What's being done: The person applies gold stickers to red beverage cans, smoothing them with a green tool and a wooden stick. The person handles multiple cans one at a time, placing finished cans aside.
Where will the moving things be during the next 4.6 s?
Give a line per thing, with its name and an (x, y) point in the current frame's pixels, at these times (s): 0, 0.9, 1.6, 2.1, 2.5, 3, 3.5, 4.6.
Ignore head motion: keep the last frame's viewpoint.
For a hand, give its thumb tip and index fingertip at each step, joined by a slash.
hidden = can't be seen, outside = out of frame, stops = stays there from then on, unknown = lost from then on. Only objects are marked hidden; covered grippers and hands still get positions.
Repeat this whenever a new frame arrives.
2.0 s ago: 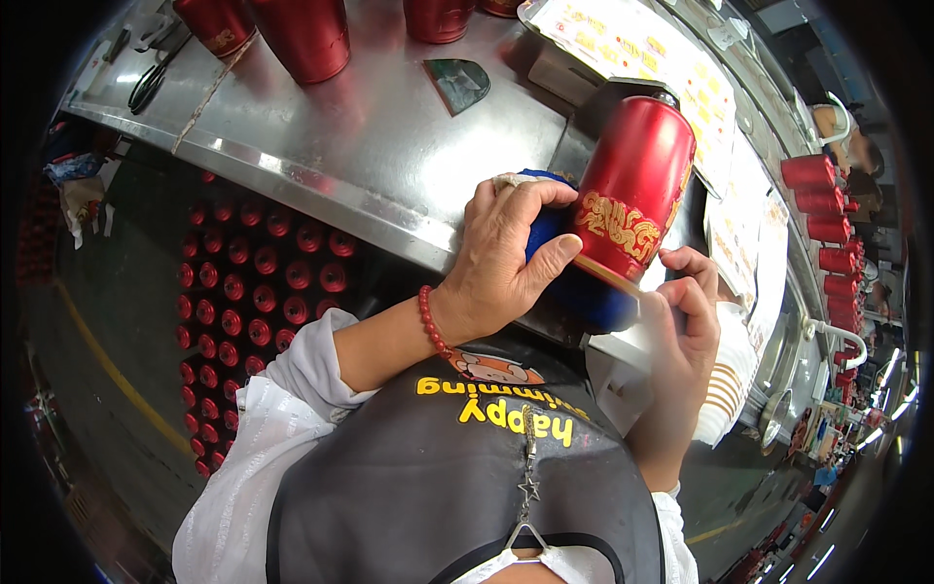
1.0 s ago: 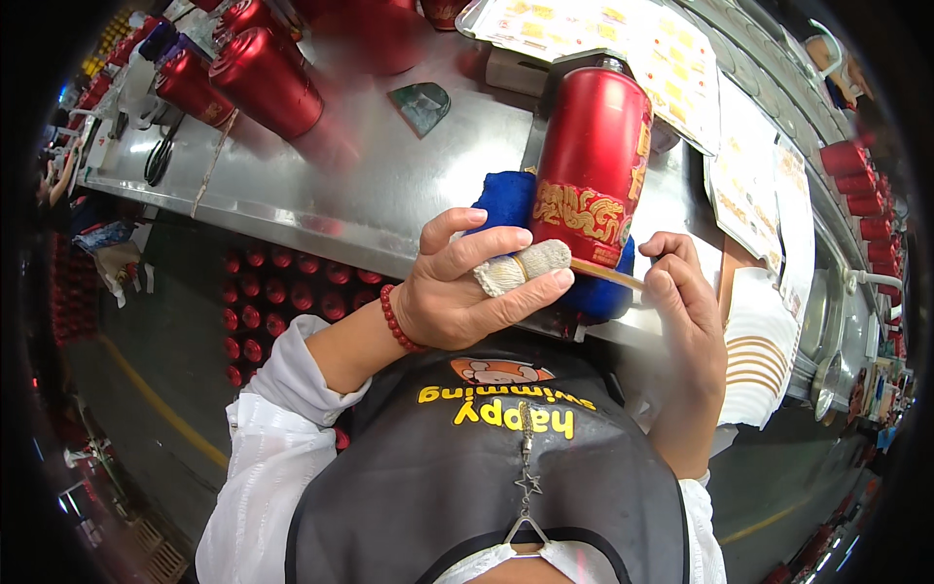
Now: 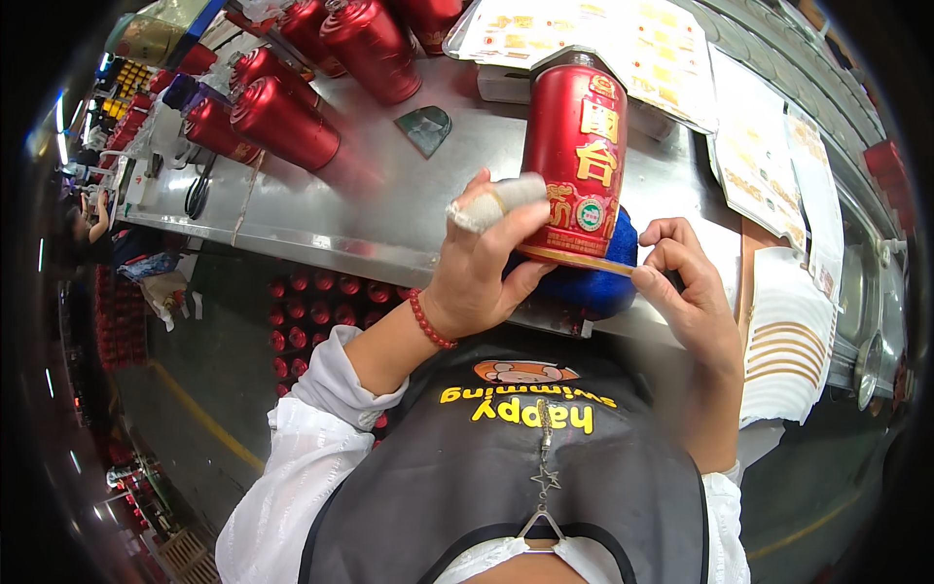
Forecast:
thin gold sticker strip: (581, 260) (596, 265) (616, 269) (605, 267) (600, 264) stops
left hand: (544, 265)/(552, 225) (537, 289)/(547, 289) (558, 291)/(580, 289) (546, 285)/(557, 294) (545, 282)/(567, 286) (538, 280)/(549, 289) (545, 282)/(556, 294) (579, 258)/(604, 226)
right hand: (634, 277)/(652, 288) (647, 284)/(666, 295) (644, 280)/(660, 289) (637, 277)/(657, 289) (630, 271)/(649, 283) (625, 271)/(643, 280) (620, 270)/(640, 279) (606, 266)/(628, 270)

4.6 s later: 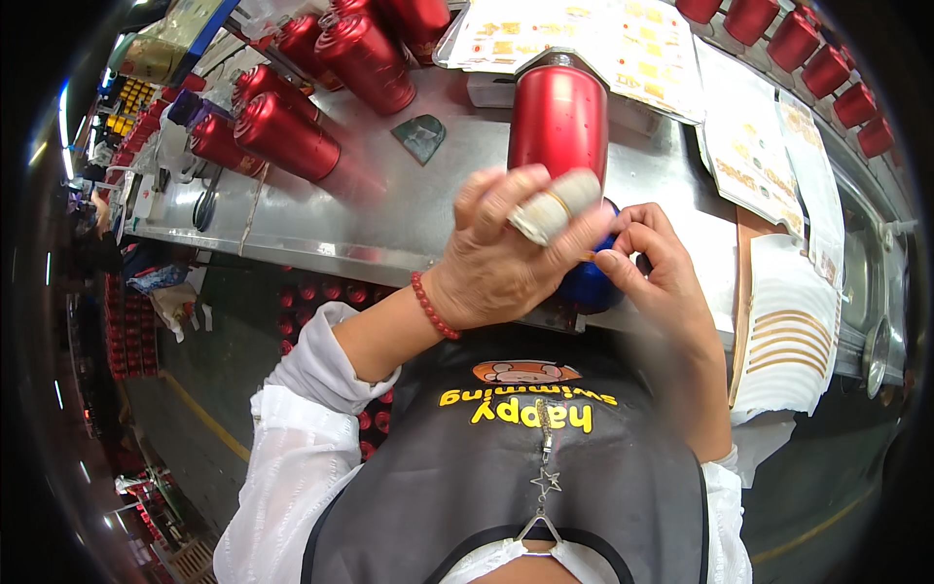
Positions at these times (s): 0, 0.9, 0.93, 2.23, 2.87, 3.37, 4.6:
red bottle with gold decorations: (559, 146) (557, 157) (558, 157) (557, 155) (560, 151) (553, 156) (515, 189)
thin gold sticker strip: (587, 255) (557, 252) (557, 252) (568, 256) (548, 253) (533, 251) (509, 297)
dark green scraper: hidden hidden hidden hidden (640, 274) (589, 268) hidden
left hand: (570, 252)/(591, 219) (565, 247)/(505, 147) (564, 248)/(505, 147) (526, 287)/(552, 267) (546, 271)/(586, 249) (540, 257)/(514, 176) (492, 279)/(458, 206)
right hand: (597, 259)/(620, 263) (589, 294)/(589, 249) (588, 297)/(586, 253) (585, 304)/(584, 251) (645, 256)/(646, 227) (593, 248)/(594, 222) (798, 148)/(789, 137)

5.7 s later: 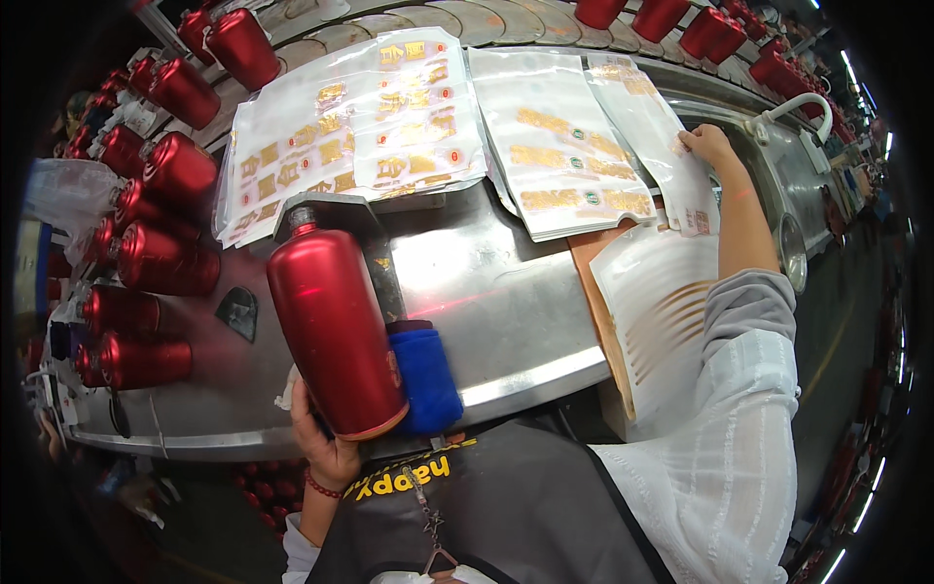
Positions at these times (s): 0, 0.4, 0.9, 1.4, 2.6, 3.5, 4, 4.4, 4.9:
red bottle with gold decorations: (334, 328) (333, 327) (336, 331) (354, 318) (346, 323) (341, 328) (347, 322) (351, 318) (354, 316)
thin gold sticker strip: (374, 429) (373, 428) (378, 432) (391, 414) (382, 419) (376, 424) (382, 418) (386, 414) (388, 411)
square gold character sticker: hidden (688, 137) (670, 105) (609, 87) (352, 306) (346, 312) (351, 303) (354, 301) (357, 295)
left hand: (350, 430)/(296, 371) (352, 430)/(294, 371) (353, 431)/(298, 375) (394, 407)/(309, 341) (324, 297)/(294, 240) (328, 313)/(297, 248) (308, 299)/(306, 238) unknown
right hand: (682, 137)/(692, 145) (687, 114)/(690, 113) (668, 95)/(676, 103) (611, 80)/(618, 77) (397, 315)/(344, 282) (386, 337)/(342, 286) (426, 317)/(347, 287) stops

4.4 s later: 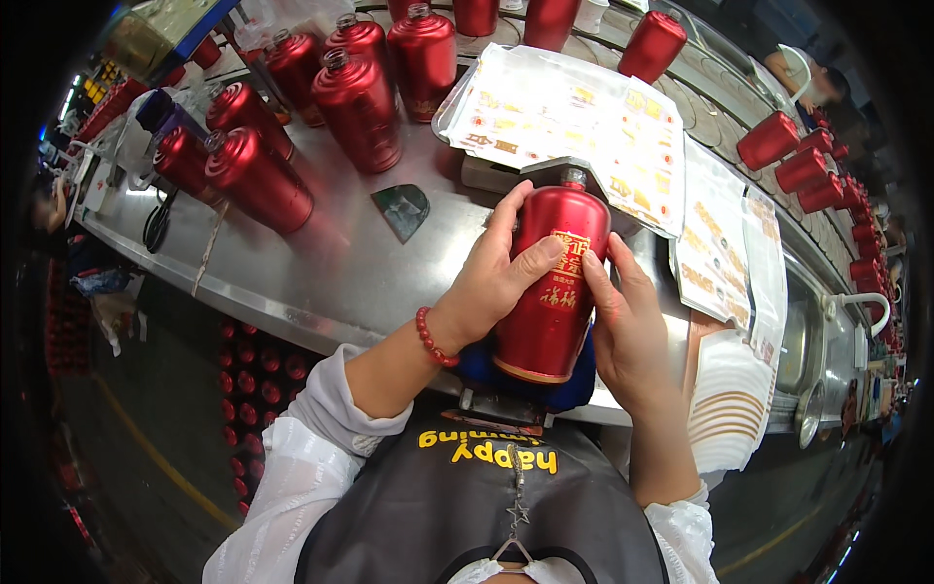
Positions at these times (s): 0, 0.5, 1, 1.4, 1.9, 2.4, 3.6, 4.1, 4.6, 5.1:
red bottle with gold decorations: (552, 279) (553, 278) (552, 275) (558, 273) (549, 271) (552, 274) (168, 374) (164, 198) stops
plain red bottle: (260, 180) (260, 180) (260, 180) (260, 180) (260, 180) (260, 180) (260, 180) (260, 180) (260, 180) (393, 267)
thin gold sticker strip: (531, 374) (531, 373) (530, 374) (536, 369) (535, 373) (541, 378) (230, 393) hidden hidden hidden
dark green scraper: hidden hidden (629, 265) (620, 220) (622, 341) (651, 337) (552, 372) (610, 344) (621, 325) hidden
square gold character sticker: (565, 267) (567, 264) (564, 263) (582, 264) (573, 263) (574, 266) (170, 359) hidden hidden hidden
right hand: (606, 311)/(582, 258) (608, 308)/(584, 255) (624, 269)/(623, 243) (584, 250)/(585, 226) (603, 354)/(613, 327) (638, 330)/(644, 316) (545, 373)/(559, 339) (617, 329)/(620, 323) (637, 315)/(632, 275) (550, 388)/(572, 322)

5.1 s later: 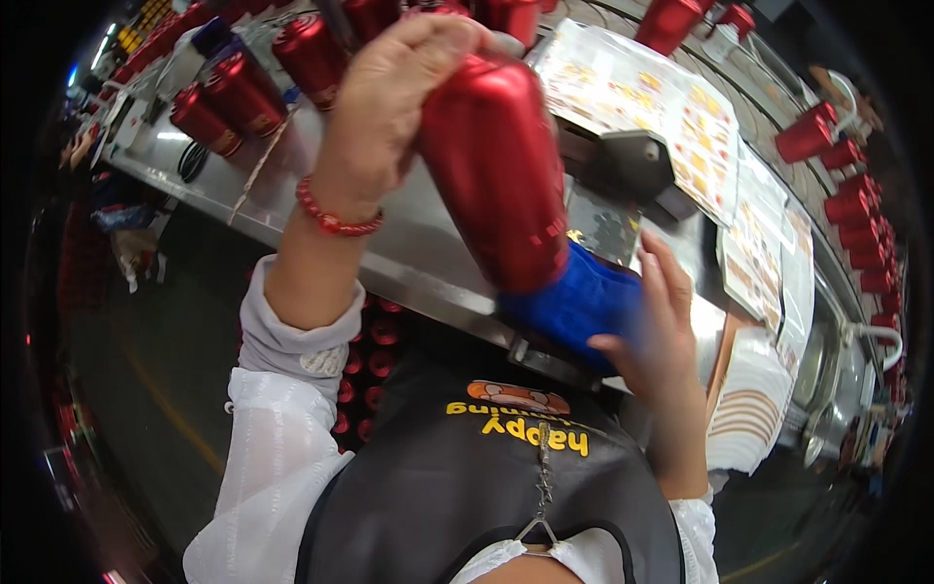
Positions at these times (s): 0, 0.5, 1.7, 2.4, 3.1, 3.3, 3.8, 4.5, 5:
plain red bottle: (493, 172) (631, 243) (623, 221) (634, 229) stops
dark green scraper: hidden hidden hidden hidden (693, 216) (707, 251) hidden hidden (737, 233)
gold lettering sticker on clear film: hidden hidden (637, 83) (681, 123) (677, 182) (683, 190) (688, 196) (697, 217) (675, 204)
left hand: (466, 42)/(499, 48) (612, 104)/(624, 133) (595, 158)/(606, 165) (665, 107)/(662, 110) (680, 165)/(682, 164) (670, 169)/(664, 169) (654, 179)/(656, 158) (682, 214)/(682, 193) (674, 200)/(664, 198)
right hand: (606, 325)/(641, 252) (610, 334)/(666, 270) (643, 82)/(641, 76) (695, 135)/(689, 123) (706, 192)/(671, 180) (708, 196)/(696, 198) (712, 203)/(700, 218) (735, 206)/(701, 198) (686, 227)/(702, 215)

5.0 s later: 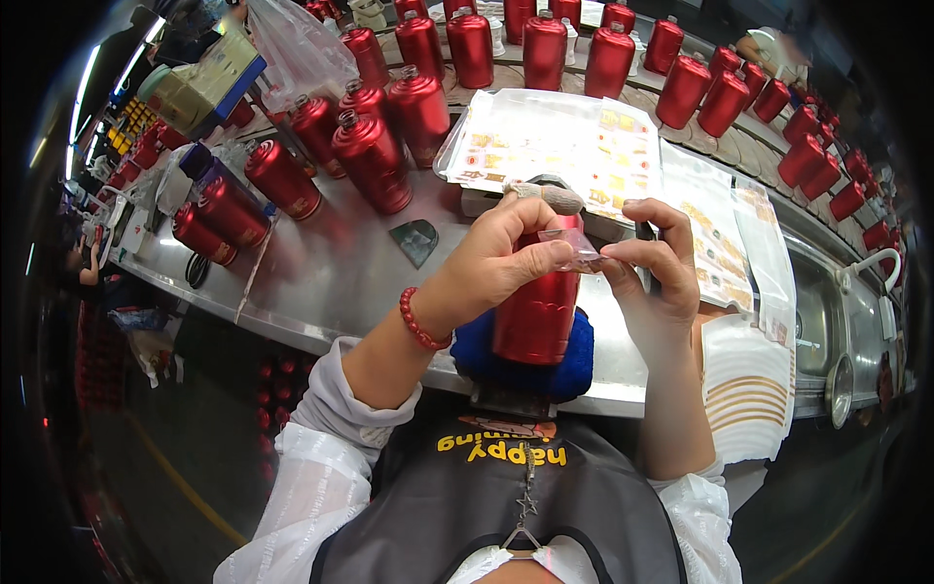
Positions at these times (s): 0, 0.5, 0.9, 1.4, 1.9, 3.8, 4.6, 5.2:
dark green scraper: (648, 255) (648, 259) (643, 260) (637, 262) (631, 263) (617, 290) (608, 292) (607, 292)
gold lettering sticker on clear film: (572, 250) (557, 254) (558, 263) (569, 291) (563, 281) (566, 292) stops
left hand: (566, 248)/(561, 248) (551, 226)/(553, 245) (543, 229)/(555, 247) (539, 263)/(536, 260) (541, 264)/(530, 237) (538, 302)/(544, 286) (555, 292)/(548, 269) (558, 291)/(556, 267)
right hand: (592, 268)/(602, 251) (629, 292)/(619, 264) (571, 263)/(577, 263) (577, 281)/(591, 286) (622, 249)/(628, 213) (614, 273)/(608, 255) (602, 278)/(597, 257) (600, 276)/(596, 258)

